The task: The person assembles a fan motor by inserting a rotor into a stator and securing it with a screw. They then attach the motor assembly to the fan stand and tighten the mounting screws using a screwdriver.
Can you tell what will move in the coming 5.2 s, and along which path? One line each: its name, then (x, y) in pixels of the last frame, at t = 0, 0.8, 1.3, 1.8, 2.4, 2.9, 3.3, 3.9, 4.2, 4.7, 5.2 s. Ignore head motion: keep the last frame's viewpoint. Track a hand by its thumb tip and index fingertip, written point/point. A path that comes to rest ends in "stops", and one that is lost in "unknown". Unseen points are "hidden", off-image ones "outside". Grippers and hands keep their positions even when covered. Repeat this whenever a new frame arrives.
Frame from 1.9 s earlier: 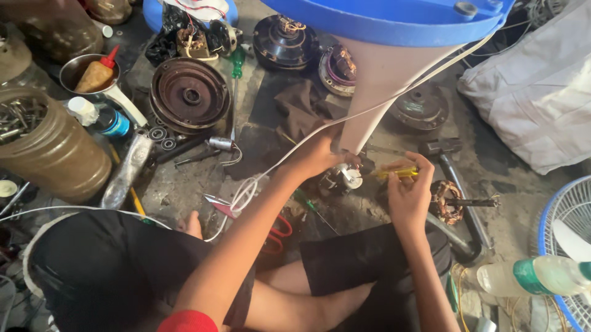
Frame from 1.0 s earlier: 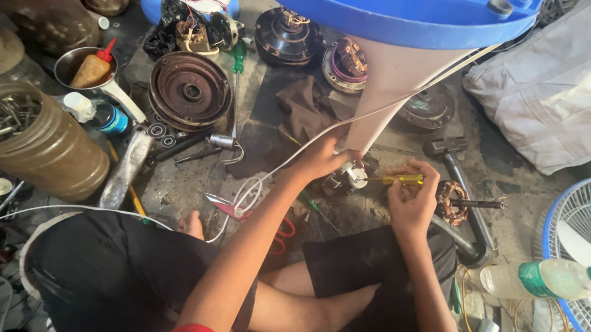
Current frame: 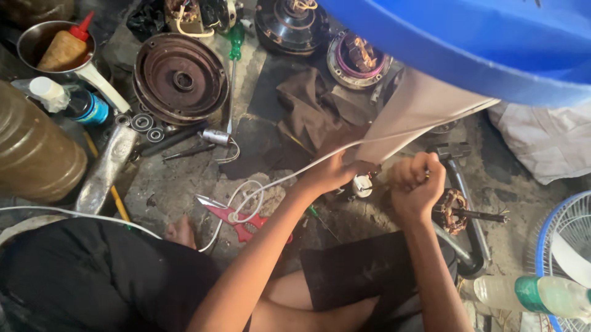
blue and white table fan with exposed motor: (439, 92) (422, 102) (426, 98) (432, 101) (437, 101) (442, 98) (439, 96) (438, 98) (440, 97) (429, 92) (415, 93)
yellow-handled screwdriver: (395, 176) (392, 180) (391, 174) (393, 178) (393, 181) (403, 195) (401, 193) (395, 190) (392, 188) (402, 183) (397, 175)
left hand: (379, 170)/(379, 132) (375, 177)/(373, 134) (378, 170)/(373, 126) (380, 172)/(377, 127) (379, 173)/(377, 123) (385, 172)/(383, 124) (386, 172)/(381, 124) (387, 172)/(387, 126) (380, 169)/(380, 125) (391, 173)/(389, 141) (383, 175)/(379, 137)
right hand: (429, 155)/(417, 175) (446, 151)/(413, 174) (462, 145)/(420, 165) (444, 142)/(423, 149) (402, 184)/(398, 182) (396, 200)/(410, 209) (408, 188)/(392, 169) (402, 194)/(403, 188) (376, 181)/(380, 170) (427, 165)/(424, 166) (394, 173)/(399, 160)

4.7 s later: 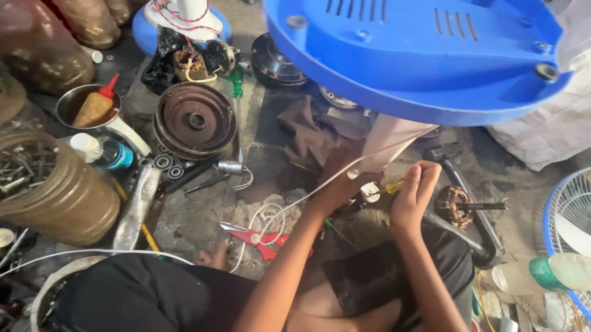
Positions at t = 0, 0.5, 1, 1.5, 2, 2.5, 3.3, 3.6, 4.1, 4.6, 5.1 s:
blue and white table fan with exposed motor: (404, 103) (394, 105) (389, 105) (399, 94) (396, 87) (394, 88) (394, 99) (394, 107) (394, 103) (384, 116) (377, 101)
yellow-handled screwdriver: (394, 186) (388, 180) (393, 182) (391, 182) (400, 178) (417, 191) (391, 194) (394, 197) (396, 201) (386, 194) (390, 227)
left hand: (383, 178)/(377, 149) (376, 180)/(368, 147) (375, 179)/(361, 146) (377, 177)/(358, 138) (373, 173)/(357, 135) (373, 173)/(363, 139) (374, 176)/(363, 152) (374, 179)/(362, 145) (372, 180)/(358, 144) (367, 183)/(362, 151) (360, 185)/(356, 151)
right hand: (414, 167)/(411, 168) (385, 178)/(388, 166) (399, 174)/(402, 167) (396, 170)/(402, 163) (415, 169)/(416, 162) (441, 169)/(434, 165) (379, 192)/(381, 187) (379, 188)/(375, 188) (382, 185)/(378, 185) (380, 189)/(383, 190) (381, 190)/(375, 194)

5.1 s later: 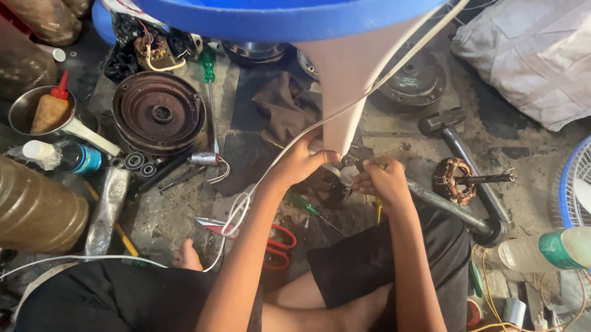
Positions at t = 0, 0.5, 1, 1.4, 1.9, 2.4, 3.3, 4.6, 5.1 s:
blue and white table fan with exposed motor: (351, 63) (344, 85) (353, 78) (356, 85) (357, 84) (357, 80) (357, 88) (360, 84) (356, 81)
yellow-handled screwdriver: (380, 198) (385, 169) (373, 171) (363, 171) (365, 171) (406, 187) (406, 172) (404, 173) hidden
right hand: (366, 161)/(362, 165) (364, 171)/(361, 159) (357, 173)/(355, 164) (354, 173)/(350, 164) (347, 173)/(355, 170) (349, 175)/(357, 170) (346, 172)/(359, 175) stops

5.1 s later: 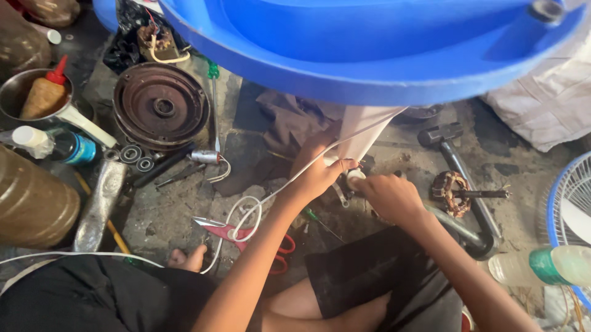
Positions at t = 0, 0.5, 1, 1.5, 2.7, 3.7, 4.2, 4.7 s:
blue and white table fan with exposed motor: (374, 92) (268, 42) (395, 131) (323, 157) (336, 184) (352, 214) (344, 206) (345, 205)
yellow-handled screwdriver: hidden hidden hidden hidden hidden (418, 246) outside outside
left hand: (357, 164)/(351, 125) (374, 145)/(352, 116) (473, 143)/(496, 115) (365, 117)/(359, 80) (374, 196)/(336, 154) (496, 31)/(497, 39) outside/(484, 44) outside/(497, 42)
right hand: (358, 182)/(367, 189) (452, 215)/(483, 167) outside (518, 43)/outside (564, 137)/(583, 43) (431, 242)/(419, 219) (557, 151)/(575, 89) (527, 150)/(528, 92)

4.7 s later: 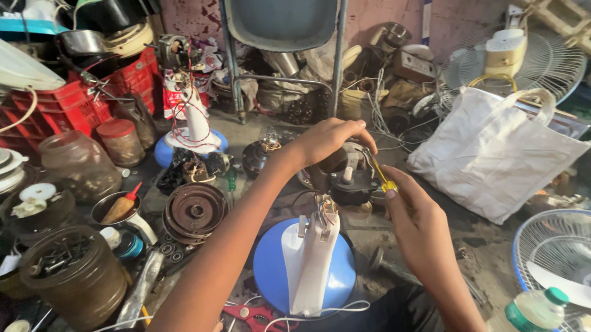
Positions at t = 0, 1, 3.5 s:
yellow-handled screwdriver: (385, 182) (388, 187) (354, 295)
right hand: (388, 194)/(382, 170) (391, 200)/(390, 171) outside

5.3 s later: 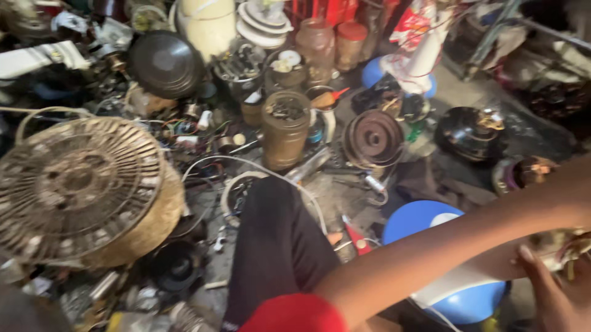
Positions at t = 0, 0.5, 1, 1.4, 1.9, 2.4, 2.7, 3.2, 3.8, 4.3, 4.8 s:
blue and white table fan with exposed motor: (494, 260) (545, 258) outside outside outside outside outside (524, 209) (487, 202) (484, 210) (468, 224)
yellow-handled screwdriver: (501, 308) (501, 308) (501, 308) (501, 308) (501, 308) (501, 308) (501, 308) hidden hidden (515, 304) (512, 295)
brown cloth rag: (434, 184) (443, 193) (453, 203) (442, 195) (424, 201) (444, 191) (418, 206) (392, 206) (408, 193) hidden hidden
right hand: (523, 242)/(549, 237) outside outside outside outside outside outside (534, 187)/(550, 185) (519, 283)/(525, 285) (489, 318)/(490, 315) (479, 309)/(482, 308)

